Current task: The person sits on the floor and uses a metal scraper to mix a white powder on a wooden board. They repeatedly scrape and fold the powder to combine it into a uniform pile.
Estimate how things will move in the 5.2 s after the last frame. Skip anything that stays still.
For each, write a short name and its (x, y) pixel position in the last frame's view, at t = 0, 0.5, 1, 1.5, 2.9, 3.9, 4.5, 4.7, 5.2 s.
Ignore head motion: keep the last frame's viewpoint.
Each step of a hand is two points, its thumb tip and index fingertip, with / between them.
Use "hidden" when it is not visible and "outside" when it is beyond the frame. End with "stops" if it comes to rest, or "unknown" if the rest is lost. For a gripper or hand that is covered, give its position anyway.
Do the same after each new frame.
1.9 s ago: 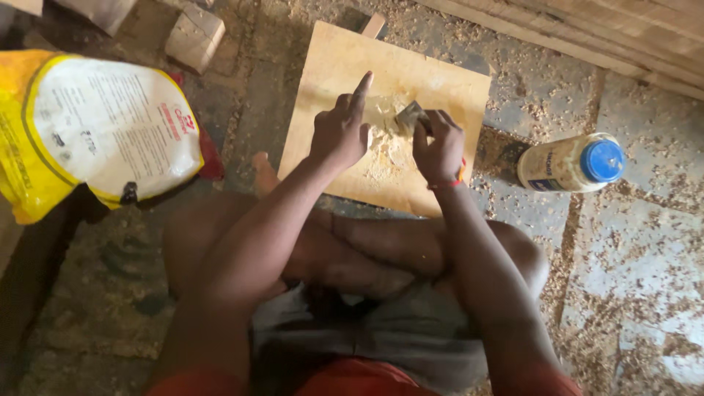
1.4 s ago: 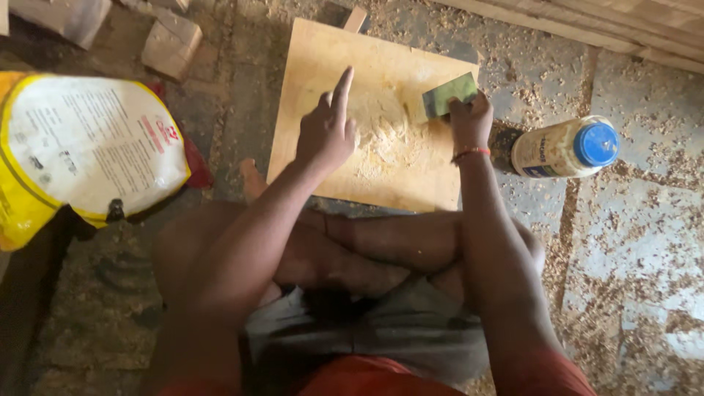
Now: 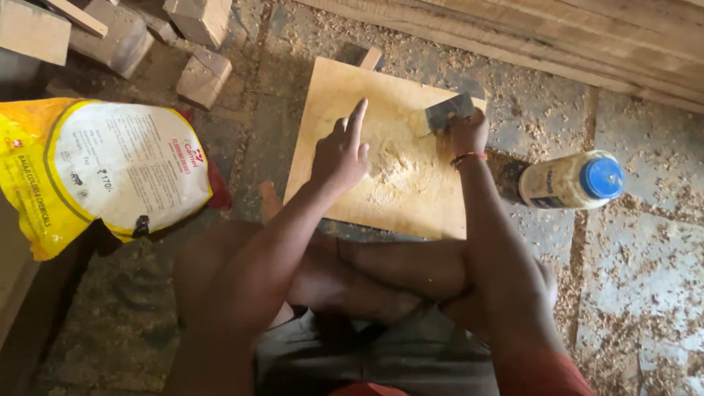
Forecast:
flat metal scraper: (448, 112) (400, 144) (455, 163) (437, 155) (385, 190) (393, 163) (318, 104) (324, 102) (350, 107)
pile of off-white powder: (392, 156) (383, 157) (389, 159) (387, 162) (384, 153) (385, 157) (371, 156) stops
left hand: (365, 146)/(360, 97) (361, 147)/(357, 101) (359, 146)/(351, 102) (357, 144)/(348, 101) (359, 142)/(356, 113) (380, 168)/(386, 152) (317, 101)/(313, 103) (325, 106)/(319, 105) (353, 112)/(349, 113)
right hand: (451, 112)/(454, 114) (409, 146)/(414, 139) (456, 166)/(460, 163) (438, 157)/(444, 154) (397, 193)/(388, 188) (395, 163)/(397, 158) (408, 153)/(413, 145) (407, 150)/(412, 142) (407, 141)/(411, 134)

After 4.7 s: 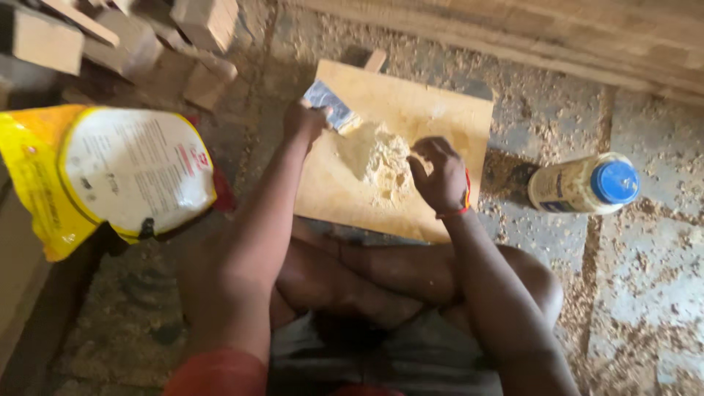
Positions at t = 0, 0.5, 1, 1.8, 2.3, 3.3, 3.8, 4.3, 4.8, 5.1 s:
flat metal scraper: (330, 107) (354, 112) (386, 127) (372, 121) (311, 135) (382, 148) (356, 122) (330, 152) (375, 136) (391, 141)
left hand: (331, 110)/(326, 110) (357, 117)/(353, 118) (380, 129)/(376, 125) (360, 105)/(348, 113) (308, 138)/(308, 139) (377, 151)/(376, 148) (351, 131)/(350, 133) (327, 157)/(321, 158) (367, 141)/(370, 139) (379, 142)/(383, 139)
right hand: (409, 156)/(415, 148) (410, 146)/(413, 140) (403, 152)/(405, 149) (422, 140)/(428, 134) (410, 149)/(417, 144) (421, 144)/(416, 140) (419, 143)/(417, 142) (410, 143)/(408, 144) (406, 138)/(406, 128) (393, 145)/(391, 135)

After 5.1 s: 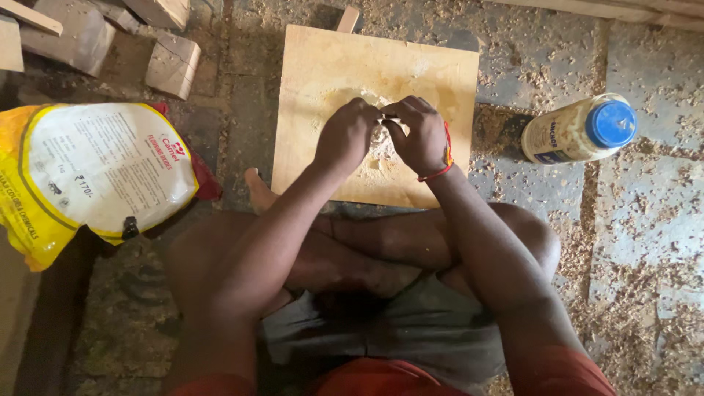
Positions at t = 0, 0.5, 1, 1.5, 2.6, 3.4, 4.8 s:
flat metal scraper: (384, 117) (407, 111) (428, 112) (388, 127) (377, 182) (383, 128) (389, 119)
pile of off-white powder: (378, 137) (371, 131) (378, 131) (369, 139) (371, 138) (364, 136) (370, 134)
left hand: (372, 118)/(375, 115) (342, 119)/(346, 105) (337, 119)/(336, 101) (331, 116)/(334, 100) (331, 117)/(336, 98) (334, 120)/(341, 105) (333, 116)/(342, 106)
right hand: (386, 121)/(384, 109) (421, 106)/(422, 103) (435, 107)/(437, 105) (399, 124)/(397, 124) (385, 189)/(371, 172) (393, 130)/(391, 127) (403, 116)/(399, 113)

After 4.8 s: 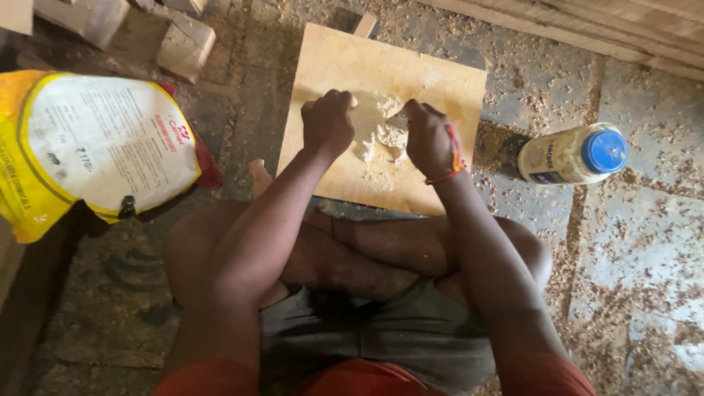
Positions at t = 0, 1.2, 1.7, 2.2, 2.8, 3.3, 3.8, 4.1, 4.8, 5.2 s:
flat metal scraper: (399, 118) (404, 106) (434, 126) (433, 125) (425, 133) (407, 127) (380, 127) (382, 133) (370, 147) (370, 124)
pile of off-white powder: (380, 130) (391, 131) (405, 154) (400, 162) (354, 152) (359, 142) (361, 123) (357, 127) (354, 127) (351, 123)
left hand: (343, 111)/(352, 103) (403, 255)/(403, 241) (388, 307)/(411, 285) (381, 280)/(389, 274) (390, 307)/(390, 299) (412, 298)/(407, 289) (408, 301)/(398, 290) (410, 298)/(402, 289) (409, 301)/(407, 287) (412, 297)/(409, 286)
right hand: (412, 116)/(409, 112) (415, 111)/(414, 103) (447, 125)/(448, 117) (442, 129)/(452, 114) (424, 133)/(426, 125) (406, 128)/(410, 124) (398, 127)/(394, 122) (392, 134)/(386, 132) (381, 154)/(369, 143) (384, 122)/(381, 118)

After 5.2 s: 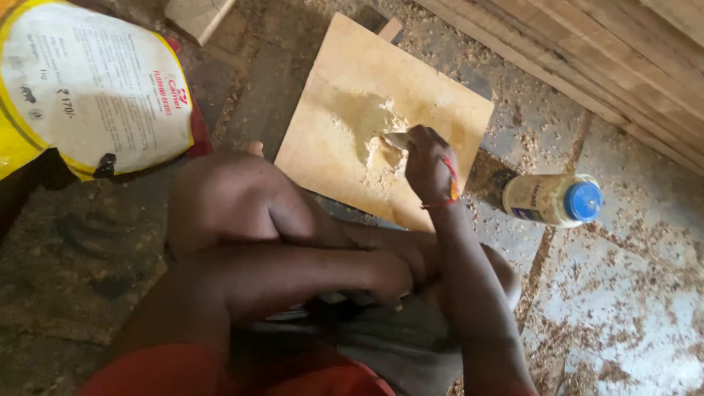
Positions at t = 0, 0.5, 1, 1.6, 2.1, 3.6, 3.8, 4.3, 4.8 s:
flat metal scraper: (397, 140) (408, 126) (446, 145) (424, 129) (424, 157) (404, 104) (414, 110) (407, 147) (371, 186)
pile of off-white powder: (378, 135) (386, 131) (386, 136) (382, 140) (381, 132) (391, 130) stops
right hand: (411, 141)/(410, 136) (421, 130)/(420, 127) (445, 145)/(451, 142) (429, 133)/(435, 131) (423, 162)/(428, 156) (405, 104)/(399, 98) (418, 114)/(410, 108) (417, 150)/(405, 139) (381, 192)/(371, 170)

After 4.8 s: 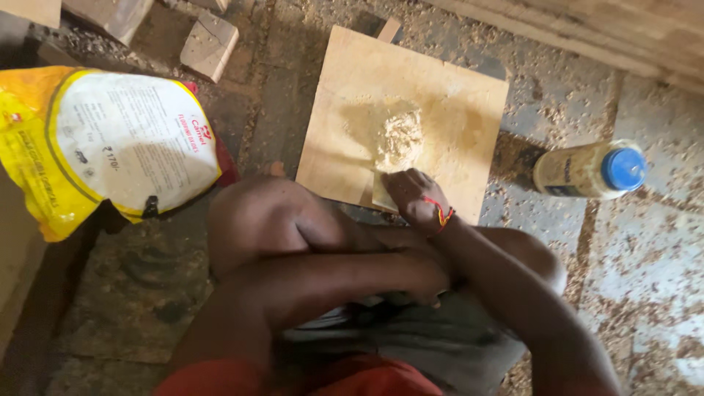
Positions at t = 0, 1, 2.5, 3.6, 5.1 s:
flat metal scraper: (385, 190) (415, 131) (440, 115) (463, 124) (418, 150)
right hand: (396, 195)/(383, 174) (426, 137)/(420, 132) (441, 123)/(445, 129) (455, 132)/(452, 137) (424, 156)/(421, 151)

